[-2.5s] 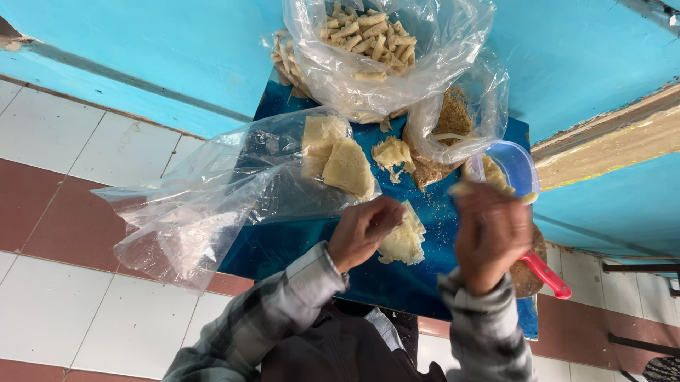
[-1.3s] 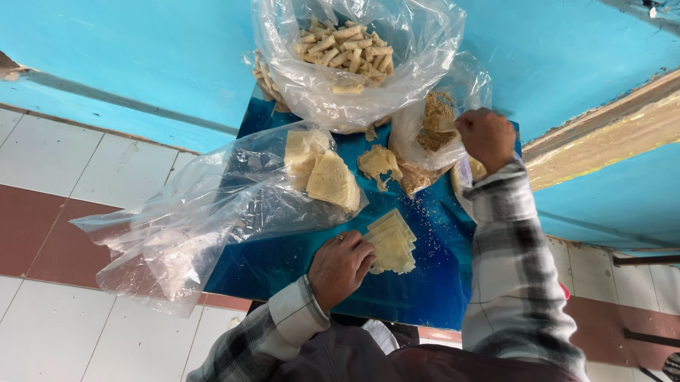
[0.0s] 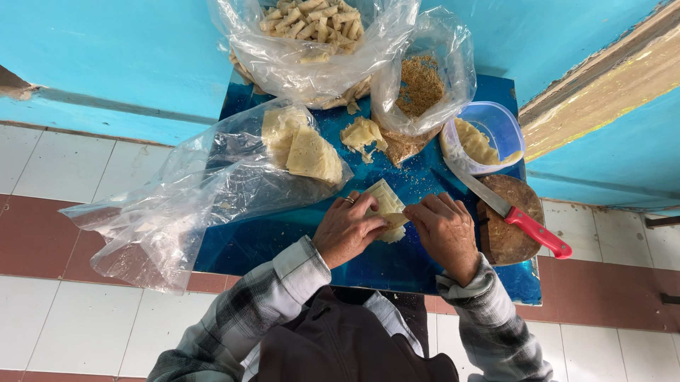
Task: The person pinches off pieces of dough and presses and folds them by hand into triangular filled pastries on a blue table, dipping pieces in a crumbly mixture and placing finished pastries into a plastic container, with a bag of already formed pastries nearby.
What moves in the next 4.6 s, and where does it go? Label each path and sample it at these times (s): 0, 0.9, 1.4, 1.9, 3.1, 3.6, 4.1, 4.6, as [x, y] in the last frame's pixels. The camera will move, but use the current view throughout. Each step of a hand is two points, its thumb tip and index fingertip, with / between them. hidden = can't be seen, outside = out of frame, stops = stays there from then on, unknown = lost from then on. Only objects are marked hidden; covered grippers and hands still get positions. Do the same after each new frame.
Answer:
small pale plastic spoon: [395, 220] [424, 94] [413, 87] stops
left hand: [382, 235]/[381, 226] [361, 237]/[353, 223] [368, 235]/[362, 229] [372, 245]/[374, 229] [377, 228]/[374, 225] [375, 226]/[370, 222] [367, 253]/[364, 246] [372, 233]/[373, 227]
right hand: [408, 214]/[410, 211] [439, 91]/[442, 82] [403, 239]/[410, 231] [386, 245]/[390, 230] [388, 241]/[384, 229] [378, 230]/[384, 222] [380, 227]/[383, 221] [384, 243]/[385, 226]

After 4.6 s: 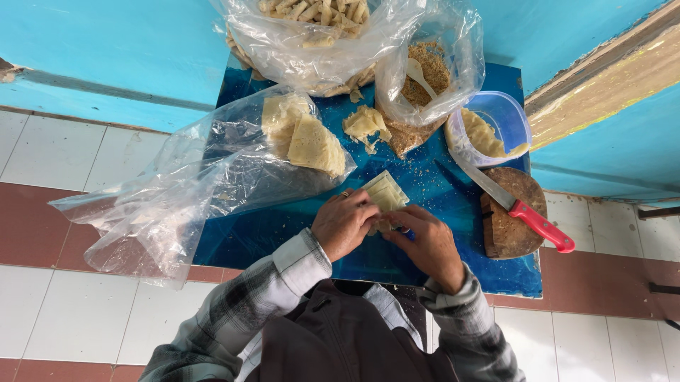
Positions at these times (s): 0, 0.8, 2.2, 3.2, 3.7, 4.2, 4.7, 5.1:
left hand: [373, 224]/[374, 218] [381, 217]/[375, 213] [372, 229]/[367, 216] [380, 215]/[377, 210] [387, 221]/[380, 213] [380, 210]/[377, 212] stops
right hand: [385, 235]/[386, 218] [386, 215]/[389, 206] [389, 222]/[387, 213] [391, 222]/[389, 212] [387, 217]/[391, 207] [390, 245]/[385, 230] [376, 230]/[381, 222] [382, 223]/[387, 219]

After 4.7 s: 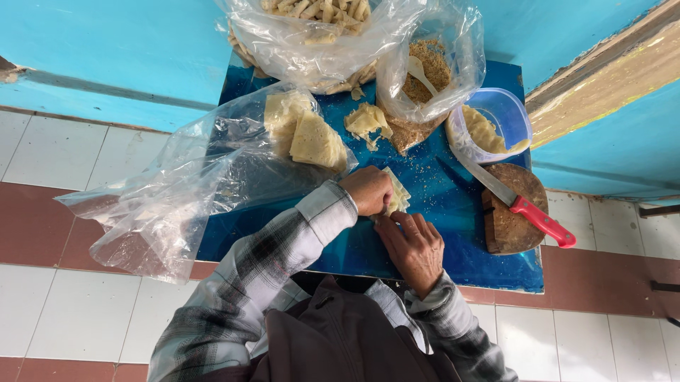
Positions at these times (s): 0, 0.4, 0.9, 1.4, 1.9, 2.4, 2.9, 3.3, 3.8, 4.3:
left hand: [382, 205]/[384, 205] [383, 208]/[384, 206] [384, 207]/[386, 203] [388, 211]/[383, 206] [382, 209]/[381, 205] [383, 208]/[382, 205] [387, 219]/[382, 211] [379, 212]/[380, 209] [385, 203]/[381, 198] [377, 203]/[379, 204]
right hand: [378, 227]/[382, 219] [383, 220]/[389, 216] [383, 221]/[389, 216] [397, 209]/[397, 201] [394, 235]/[388, 218] [389, 240]/[381, 219] [389, 217]/[392, 210] [389, 217]/[391, 209] [387, 218]/[391, 210] [387, 213]/[389, 206]

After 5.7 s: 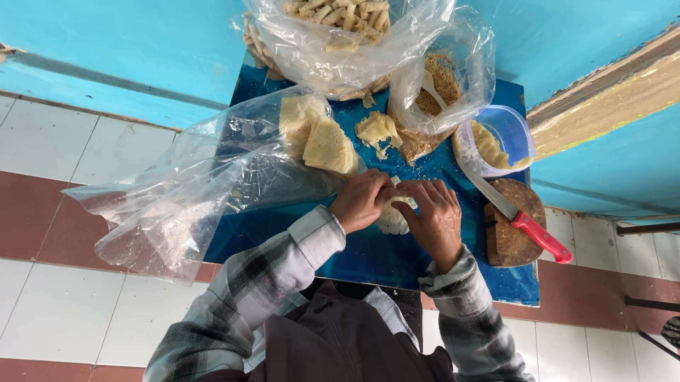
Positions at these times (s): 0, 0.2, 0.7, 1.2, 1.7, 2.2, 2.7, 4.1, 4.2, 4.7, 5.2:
small pale plastic spoon: [430, 87] [430, 87] [430, 87] [430, 87] [430, 87] [430, 87] [430, 87] [429, 98] [435, 96] [461, 99] [444, 127]
left hand: [391, 191]/[386, 190] [395, 197]/[398, 192] [387, 212]/[386, 204] [385, 217]/[385, 210] [386, 217]/[384, 209] [380, 212]/[382, 209] [382, 211]/[382, 208] [387, 222]/[385, 216] [386, 218]/[384, 214] [384, 212]/[379, 210] [383, 200]/[380, 198]
right hand: [394, 204]/[401, 188] [400, 201]/[404, 190] [458, 43]/[449, 14] [471, 115]/[481, 110] [457, 160]/[474, 143] [431, 211]/[409, 192] [434, 197]/[407, 178] [438, 92]/[437, 89] [449, 93]/[448, 89] [473, 95]/[473, 92] [468, 131]/[466, 127]

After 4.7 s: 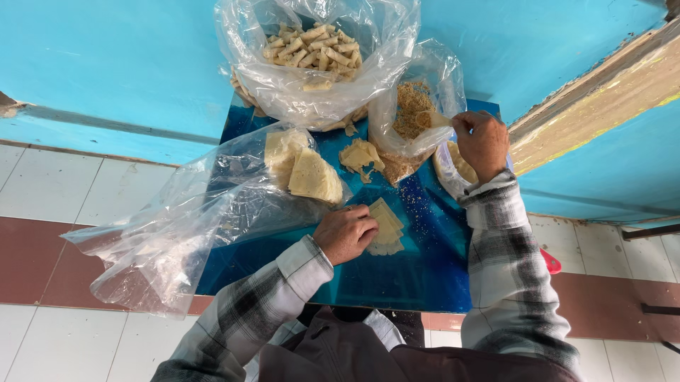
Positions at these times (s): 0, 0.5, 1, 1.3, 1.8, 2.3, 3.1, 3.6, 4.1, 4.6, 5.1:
small pale plastic spoon: [440, 121] [427, 148] [390, 235] [388, 237] [462, 158] [411, 131] stops
thin pastry wrapper: [385, 231] [385, 231] [385, 231] [385, 231] [385, 231] [377, 231] [380, 232] [380, 224] [380, 223] stops
left hand: [376, 234]/[372, 232] [374, 222]/[371, 220] [372, 241]/[378, 218] [367, 241]/[376, 217] [354, 245]/[347, 235] [362, 243]/[355, 239] [365, 251]/[373, 243] [372, 238]/[371, 235] [376, 238]/[372, 233] [385, 230]/[374, 223] [372, 232]/[373, 230]
right hand: [451, 116]/[452, 113] [451, 150]/[448, 147] [415, 242]/[411, 231] [422, 250]/[414, 234] [465, 176]/[461, 166] [408, 240]/[417, 241] [382, 260]/[385, 239] [383, 240]/[385, 234] stops

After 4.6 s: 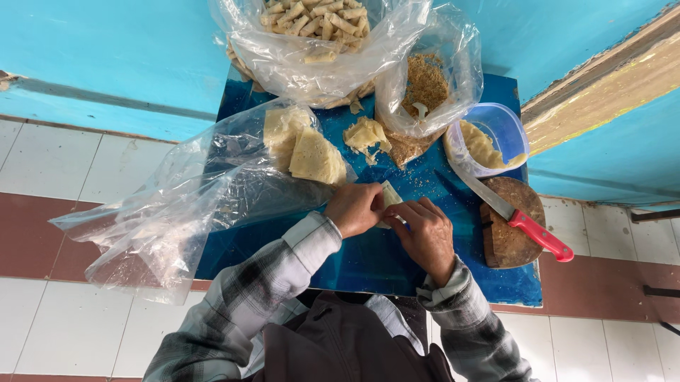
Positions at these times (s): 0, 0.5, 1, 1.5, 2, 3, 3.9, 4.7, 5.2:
small pale plastic spoon: [420, 109] [420, 109] [420, 109] [420, 109] [420, 109] hidden [400, 206] [430, 178] [420, 82]
thin pastry wrapper: [388, 206] [384, 202] [386, 200] [387, 196] [454, 85] hidden hidden hidden hidden
left hand: [390, 213]/[378, 206] [376, 215]/[378, 212] [379, 210]/[380, 207] [375, 206]/[383, 195] [387, 204]/[381, 197] [384, 212]/[377, 199] [386, 205]/[377, 194] [363, 219]/[355, 209] [371, 218]/[360, 210]
right hand: [387, 221]/[390, 213] [386, 218]/[390, 212] [390, 214]/[392, 208] [393, 208]/[393, 196] [468, 98]/[462, 78] [415, 98]/[417, 103] [419, 206]/[419, 204] [451, 180]/[450, 175] [413, 203]/[425, 205]

